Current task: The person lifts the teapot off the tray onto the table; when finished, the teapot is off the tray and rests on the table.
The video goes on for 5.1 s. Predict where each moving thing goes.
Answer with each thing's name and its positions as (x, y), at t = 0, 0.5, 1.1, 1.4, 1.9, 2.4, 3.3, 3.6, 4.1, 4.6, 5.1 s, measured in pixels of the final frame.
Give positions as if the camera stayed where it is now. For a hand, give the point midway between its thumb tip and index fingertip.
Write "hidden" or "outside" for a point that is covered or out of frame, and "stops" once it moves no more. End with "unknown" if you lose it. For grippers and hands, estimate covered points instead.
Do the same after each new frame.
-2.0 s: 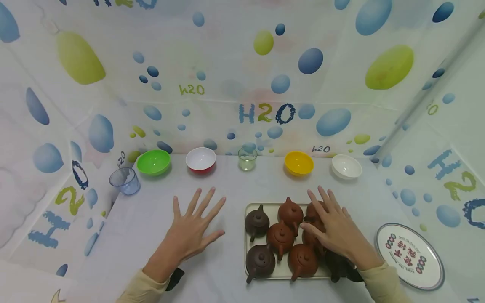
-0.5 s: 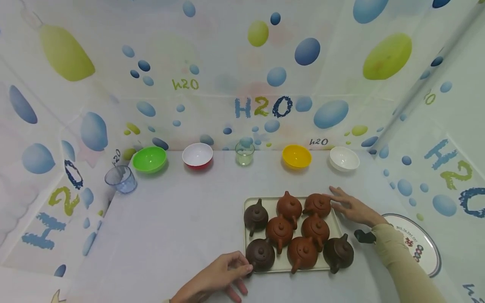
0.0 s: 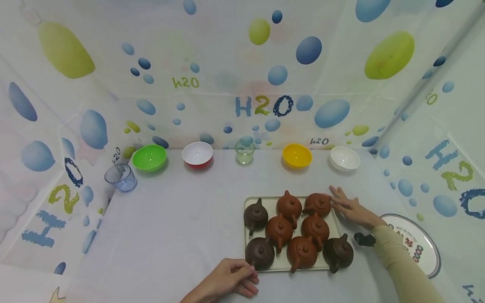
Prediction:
dark brown clay teapot: (259, 253) (260, 253) (259, 253) (261, 254) (260, 249) (256, 246) (238, 231) (227, 222) (205, 212) (183, 198) (159, 192)
left hand: (251, 274) (251, 273) (252, 274) (252, 274) (251, 270) (247, 267) (231, 250) (222, 242) (199, 230) (177, 212) (155, 203)

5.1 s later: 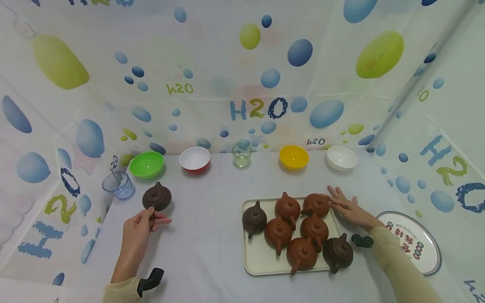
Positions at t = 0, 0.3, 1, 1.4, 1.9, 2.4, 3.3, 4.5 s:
left hand: (153, 209) (150, 212) (150, 213) (149, 212) (146, 211) (138, 217) (169, 229) (244, 224)

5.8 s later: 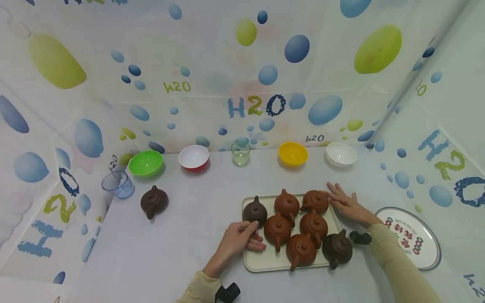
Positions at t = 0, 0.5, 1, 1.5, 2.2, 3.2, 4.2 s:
small dark brown clay teapot: (255, 214) (255, 214) (252, 207) (258, 209) (240, 211) (177, 192) (179, 193)
left hand: (253, 229) (253, 230) (248, 222) (250, 226) (226, 227) (172, 204) (173, 203)

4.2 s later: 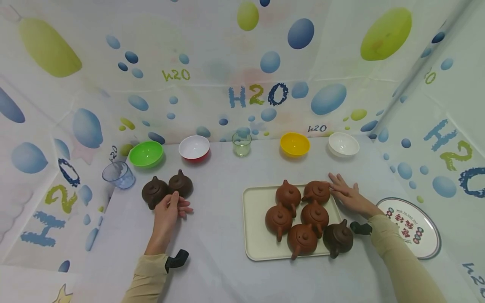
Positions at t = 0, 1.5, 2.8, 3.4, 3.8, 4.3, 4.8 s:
left hand: (174, 194) (172, 211) (271, 239) (267, 233) (266, 232) (266, 231) (262, 230)

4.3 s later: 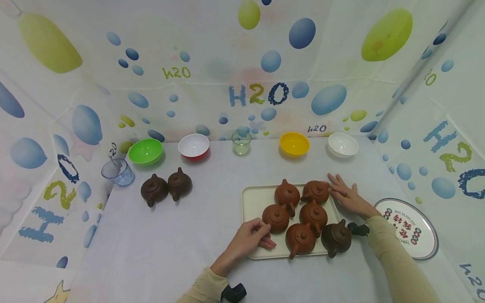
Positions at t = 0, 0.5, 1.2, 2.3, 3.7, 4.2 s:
reddish brown clay teapot: (275, 218) (273, 215) (267, 215) (212, 183) (204, 182) (204, 182)
left hand: (264, 230) (261, 229) (255, 228) (209, 195) (201, 190) (200, 191)

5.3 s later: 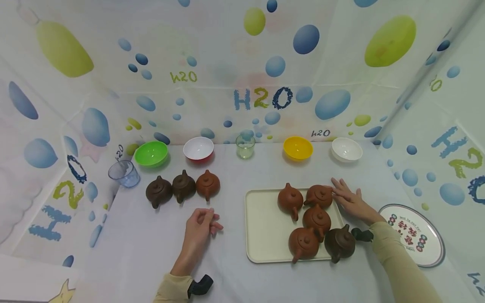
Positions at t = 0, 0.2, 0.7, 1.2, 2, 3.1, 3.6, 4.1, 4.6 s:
large reddish brown clay teapot: (304, 243) (304, 243) (304, 243) (304, 243) (304, 242) (304, 243) (308, 246) (304, 246) (292, 236)
left hand: (209, 212) (231, 222) (283, 254) (294, 264) (294, 261) (294, 263) (292, 262) (286, 260) (274, 250)

